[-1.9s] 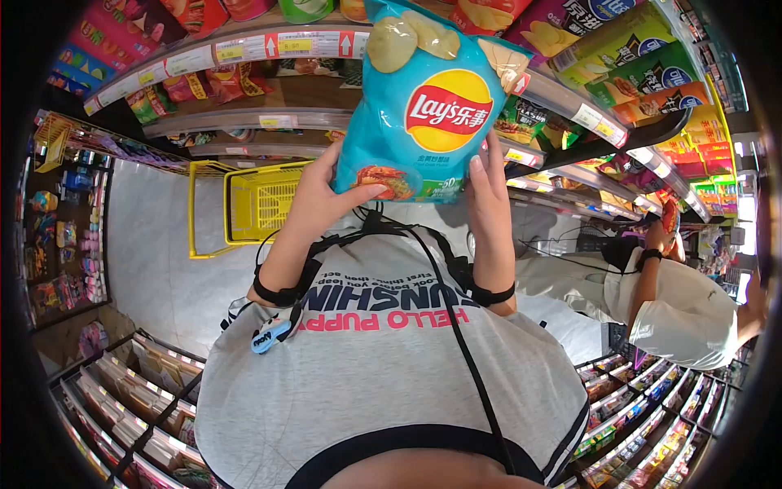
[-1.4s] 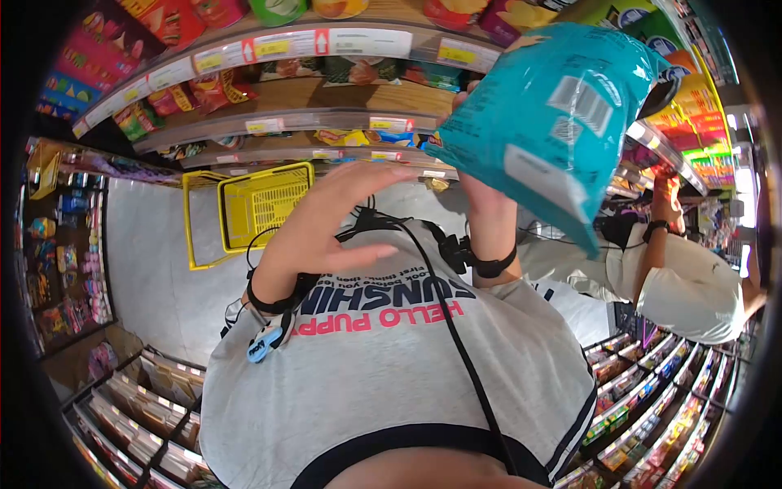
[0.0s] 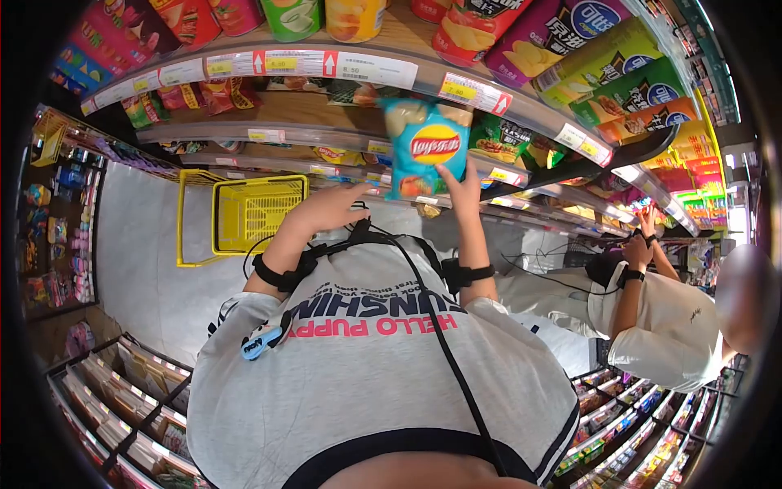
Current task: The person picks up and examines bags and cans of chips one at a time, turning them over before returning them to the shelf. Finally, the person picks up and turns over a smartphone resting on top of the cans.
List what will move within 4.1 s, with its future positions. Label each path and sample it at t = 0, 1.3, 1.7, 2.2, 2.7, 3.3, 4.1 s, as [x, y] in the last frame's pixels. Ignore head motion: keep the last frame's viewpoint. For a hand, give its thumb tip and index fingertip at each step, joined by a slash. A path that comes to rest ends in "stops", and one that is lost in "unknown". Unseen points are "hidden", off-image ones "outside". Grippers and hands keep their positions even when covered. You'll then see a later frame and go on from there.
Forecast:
teal Lay's chip bag: [428, 147] [436, 121] stops
green Copico chip bag: [501, 138] [502, 136] [510, 159] [516, 171] [547, 235] [514, 212] [504, 206]
left hand: [367, 214]/[370, 185] [359, 209]/[360, 180] [367, 208]/[371, 181] [424, 223]/[448, 180] [427, 229]/[449, 231] [448, 267]/[462, 313] [366, 190]/[374, 172]
right hand: [436, 168]/[454, 154] [486, 132]/[532, 135] [495, 179]/[548, 157] unknown

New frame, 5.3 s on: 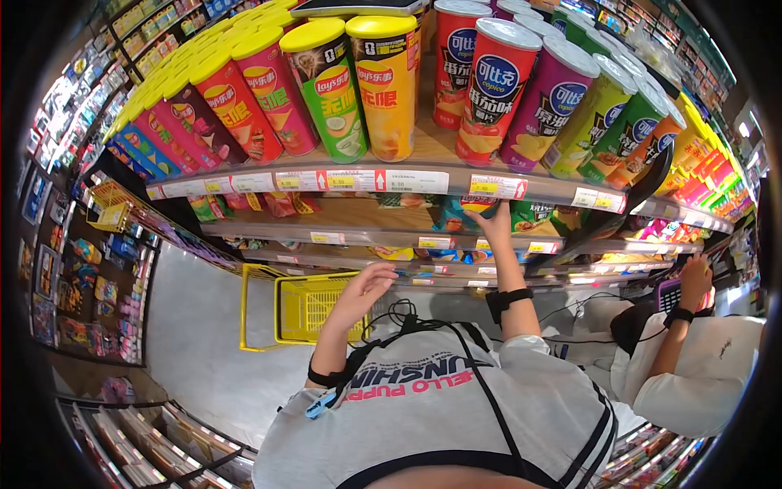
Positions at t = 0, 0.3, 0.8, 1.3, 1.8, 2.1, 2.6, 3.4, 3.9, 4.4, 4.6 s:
teal Lay's chip bag: [466, 214] [463, 214] [426, 257] [594, 287] [604, 269] [487, 257] [471, 215] stops
green Copico chip bag: [534, 218] [534, 218] [534, 218] [534, 218] [534, 218] [534, 218] [534, 218] [525, 214] [524, 235] [569, 263] [543, 236]
left hand: [388, 283]/[392, 267] [389, 286]/[393, 272] [410, 296]/[402, 270] [445, 309]/[461, 282] [443, 308]/[451, 290] [435, 306]/[438, 281] [410, 303]/[409, 274] [409, 300]/[409, 273] [407, 306]/[408, 280] [454, 317]/[469, 276] [458, 315]/[485, 294]
right hand: [469, 210]/[496, 188] [470, 203]/[487, 190] [438, 285]/[445, 250] [573, 287]/[563, 243] [582, 261]/[569, 226] [492, 290]/[496, 257] [474, 210]/[491, 197] [517, 211]/[558, 207] [529, 259]/[558, 220] [531, 301]/[531, 234] [523, 292]/[517, 227]

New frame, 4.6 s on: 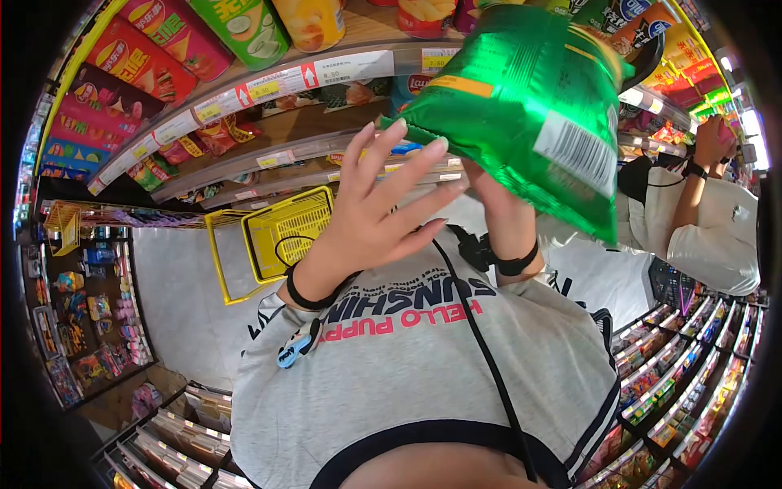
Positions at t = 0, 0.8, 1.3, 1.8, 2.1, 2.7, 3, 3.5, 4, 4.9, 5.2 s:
green Copico chip bag: [525, 110] [551, 120] [536, 132] [488, 102] [495, 104] [487, 102] [495, 102] stops
lime-green Copico chip can: [557, 8] [557, 8] [557, 8] [557, 8] [557, 8] [557, 8] [557, 8] [557, 8] outside [639, 47] [633, 48]
left hand: [430, 219]/[460, 188] [413, 198]/[430, 158] [361, 190]/[358, 153] [419, 167]/[419, 139] [448, 112]/[459, 95] [438, 73]/[436, 43] [434, 76]/[440, 47] [433, 77]/[440, 51] stops
right hand: [508, 181]/[488, 104] [541, 134]/[531, 89] [534, 149]/[550, 127] [482, 94]/[519, 79] [487, 94]/[504, 76] [473, 95]/[486, 78] [483, 90]/[497, 73] [555, 108]/[555, 100] outside [681, 76]/[704, 97] [684, 98]/[664, 64]

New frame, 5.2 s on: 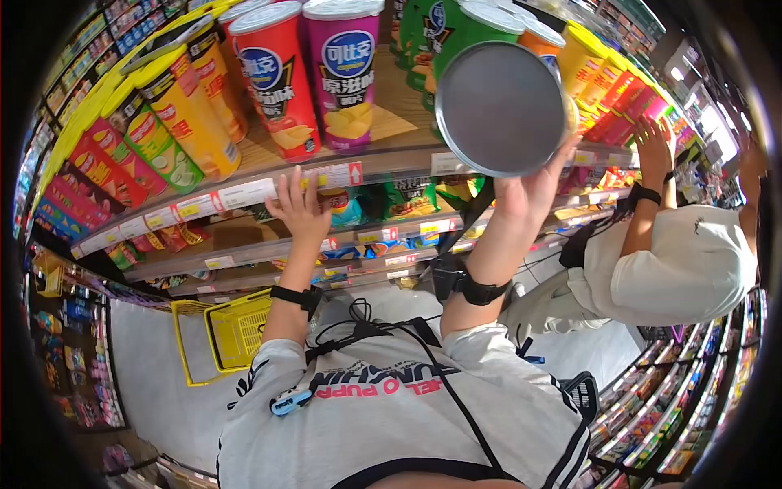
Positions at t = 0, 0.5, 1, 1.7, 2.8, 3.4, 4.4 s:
lime-green Copico chip can: [503, 108] [532, 128] [464, 57] [424, 62] [410, 65] [407, 65] [406, 74]
dark green Copico chip can: [470, 31] [470, 31] [470, 31] [470, 31] [470, 31] [470, 31] [475, 74]
right hand: [573, 138]/[545, 108] [587, 149]/[558, 114] [468, 59]/[547, 20] [409, 45]/[475, 2] [393, 49]/[458, 5] [393, 47]/[460, 8] [457, 72]/[522, 39]

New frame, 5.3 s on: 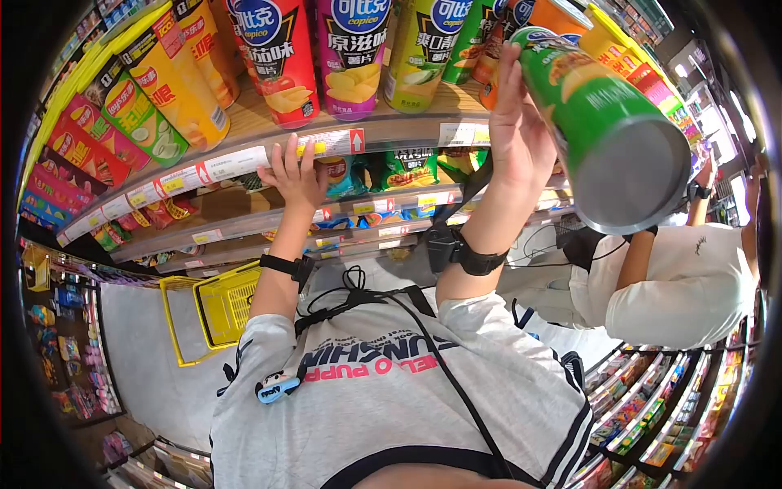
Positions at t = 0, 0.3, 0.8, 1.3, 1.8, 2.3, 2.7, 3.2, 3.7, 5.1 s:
dark green Copico chip can: [599, 128] [577, 123] [560, 64] [499, 38] [492, 34] [494, 42] stops
orange Copico chip can: [544, 31] [544, 31] [544, 31] [544, 31] [544, 31] [545, 51] [608, 94] [608, 140] [606, 152] [571, 41]
right hand: [576, 99]/[546, 63] [593, 106]/[572, 75] [580, 65]/[660, 92] [496, 24]/[570, 9] [484, 18]/outside [549, 33]/[607, 37] [623, 102]/[689, 149] [604, 127]/[574, 89] [670, 185]/[688, 179] [469, 22]/outside

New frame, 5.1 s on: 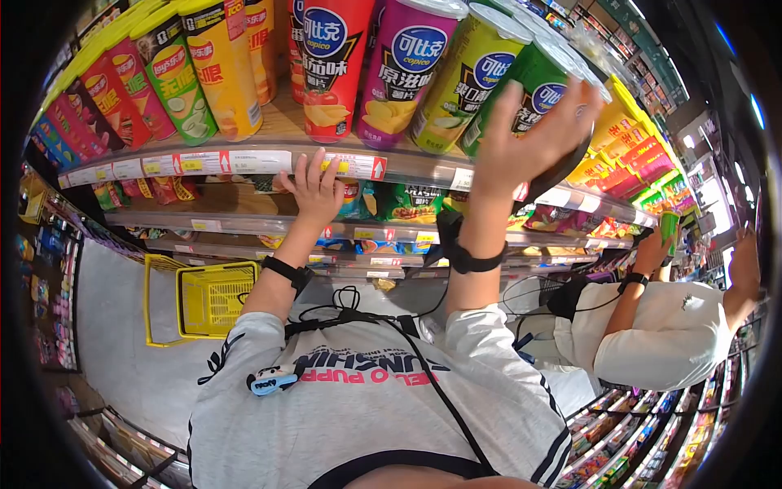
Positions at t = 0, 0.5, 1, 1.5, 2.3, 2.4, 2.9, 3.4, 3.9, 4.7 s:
purple Copico chip can: [407, 73] [414, 74] [489, 125] [517, 182] [568, 212] [566, 211] [516, 104] [381, 61] stops
red Copico chip can: [332, 66] [332, 66] [332, 66] [333, 49] [303, 46] [304, 43] [296, 48] stops
left hand: [333, 177]/[336, 158] [335, 183]/[335, 158] [335, 184]/[330, 158] [346, 114]/[299, 69] [326, 106]/[293, 75] [326, 105]/[308, 72] [321, 112]/[320, 76] [318, 120]/[322, 80] [319, 123]/[324, 83] [320, 98]/[258, 64]
right hand: [509, 85]/[573, 74] [382, 74]/[444, 26] [562, 154]/[598, 150] [596, 214]/[588, 182] [585, 200]/[565, 155] [585, 205]/[564, 156] [549, 133]/[648, 156] [365, 43]/outside [358, 37]/outside [366, 159]/[380, 132]

